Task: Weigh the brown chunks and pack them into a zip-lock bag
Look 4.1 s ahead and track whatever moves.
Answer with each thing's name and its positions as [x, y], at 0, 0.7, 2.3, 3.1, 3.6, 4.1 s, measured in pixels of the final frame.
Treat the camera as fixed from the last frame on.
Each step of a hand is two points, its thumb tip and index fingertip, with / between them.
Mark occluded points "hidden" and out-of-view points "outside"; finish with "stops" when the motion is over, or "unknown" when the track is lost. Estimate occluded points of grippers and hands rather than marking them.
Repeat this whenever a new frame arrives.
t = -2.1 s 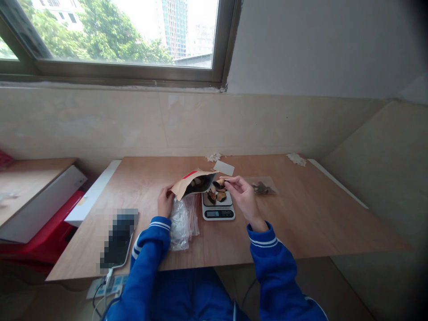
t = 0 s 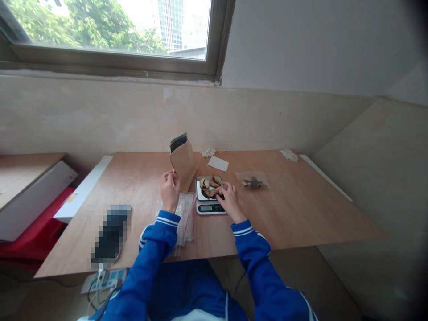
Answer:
brown paper pouch: [183, 161] [172, 162] stops
dark brown chunk: hidden hidden [206, 194] [236, 197] stops
tan chunk with dark rind: [214, 192] [243, 202] stops
left hand: [179, 178]/[178, 178] [159, 175]/[159, 175] [177, 221]/[169, 227] [175, 221]/[173, 228] [177, 211]/[178, 217] [175, 205]/[172, 214]
right hand: [218, 195]/[216, 193] [247, 204]/[242, 200] [208, 199]/[204, 193] [242, 199]/[239, 198] [241, 210]/[241, 205] unknown

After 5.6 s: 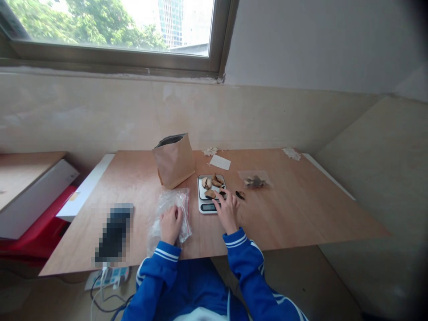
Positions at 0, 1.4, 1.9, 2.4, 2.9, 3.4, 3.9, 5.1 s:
clear zip-lock bag: [172, 215] [172, 215] [189, 217] [188, 196] [192, 196] stops
tan chunk with dark rind: [211, 193] [210, 193] [210, 193] [210, 193] [210, 193] [209, 196] [210, 184] hidden
small dark brown chunk: [222, 193] [222, 193] [222, 193] [222, 194] [218, 183] [194, 192] [196, 194] [196, 196]
pale brown chunk: [207, 183] [207, 183] [207, 183] [207, 183] [207, 183] [207, 183] hidden [210, 172]
left hand: [179, 209]/[180, 216] [182, 210]/[180, 217] [194, 212]/[196, 213] [184, 190]/[180, 192] [191, 189]/[189, 192] [188, 186]/[184, 190] stops
right hand: [216, 199]/[214, 193] [235, 211]/[231, 208] [201, 214]/[199, 213] [222, 197]/[216, 188] [216, 185]/[215, 180] [210, 197]/[207, 192] [209, 184]/[211, 177] [206, 173]/[207, 176]

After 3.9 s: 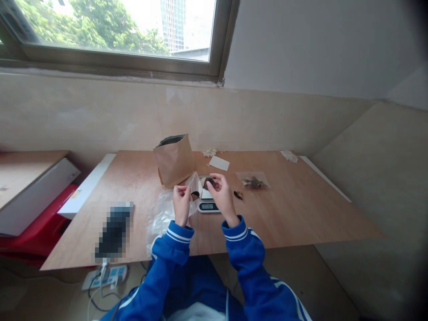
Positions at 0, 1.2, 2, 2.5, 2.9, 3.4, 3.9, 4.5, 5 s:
clear zip-lock bag: [193, 194] [193, 194] [196, 192] [191, 191] [190, 193] [188, 192] [199, 197] [208, 200] [210, 202]
pale brown chunk: hidden [209, 173] [200, 186] hidden hidden hidden hidden hidden hidden
left hand: [190, 186]/[187, 190] [189, 185]/[185, 190] [188, 186]/[185, 190] [182, 185]/[179, 189] [183, 187]/[179, 191] [174, 184]/[173, 190] [183, 188]/[182, 188] [192, 192]/[194, 189] [198, 197]/[200, 194]
right hand: [207, 183]/[209, 176] [205, 173]/[205, 176] [203, 167]/[197, 176] [197, 182]/[193, 182] [193, 200]/[189, 200] [197, 199]/[202, 187] [213, 190]/[203, 187] [223, 189]/[213, 182] [231, 189]/[223, 181]

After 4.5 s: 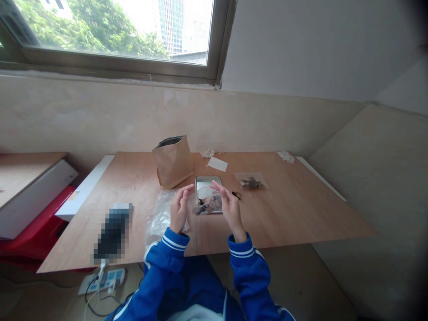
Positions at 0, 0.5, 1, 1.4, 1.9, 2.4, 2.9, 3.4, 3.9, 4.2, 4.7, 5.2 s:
clear zip-lock bag: [207, 200] [208, 202] [206, 208] [208, 212] stops
left hand: [190, 192]/[193, 188] [196, 197]/[198, 193] [189, 195]/[188, 200] [192, 200]/[192, 203] [190, 199]/[192, 202] [192, 200]/[193, 204] [190, 200]/[192, 203] [194, 201]/[194, 202] stops
right hand: [221, 189]/[212, 182] [229, 189]/[221, 181] [227, 196]/[219, 197] [226, 200]/[225, 207] [225, 199]/[222, 198] [227, 199]/[225, 197] [227, 199]/[223, 199] [225, 200]/[223, 199] [226, 201]/[224, 200] [225, 201]/[222, 199] [227, 202]/[222, 201] [228, 202]/[223, 202]

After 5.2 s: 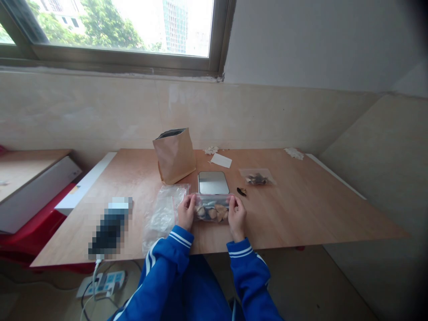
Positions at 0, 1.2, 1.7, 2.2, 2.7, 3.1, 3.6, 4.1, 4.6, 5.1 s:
left hand: [196, 196]/[199, 198] [199, 199]/[199, 199] [202, 200]/[202, 200] [203, 201]/[203, 200] [204, 201]/[203, 201] [206, 202]/[206, 202] [208, 204]/[209, 204] [209, 205]/[209, 205] [209, 204]/[208, 204] [199, 196]/[207, 203]
right hand: [232, 198]/[228, 198] [227, 199]/[225, 199] [224, 201]/[223, 200] [225, 200]/[222, 200] [224, 200]/[222, 200] [220, 202]/[218, 202] [216, 204]/[215, 205] [214, 206]/[213, 207] [212, 204]/[210, 205] [221, 200]/[217, 202]

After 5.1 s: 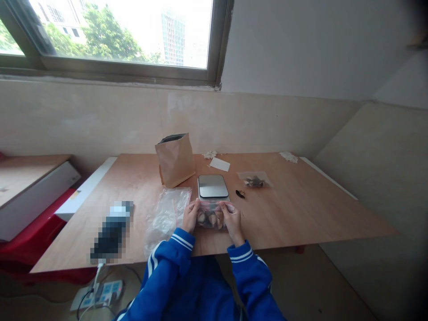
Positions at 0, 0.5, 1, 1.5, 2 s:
clear zip-lock bag: [211, 216] [259, 181] [265, 190] stops
dark brown chunk: [240, 193] [240, 193] [239, 193] [230, 181] [219, 186]
left hand: [200, 198]/[207, 205] [195, 197]/[204, 205] [203, 201]/[210, 210] [175, 183]/[154, 174] [173, 183]/[166, 175]
right hand: [221, 202]/[217, 204] [266, 166]/[273, 167] [240, 194]/[238, 189] [230, 181]/[226, 180] [251, 194]/[258, 185]

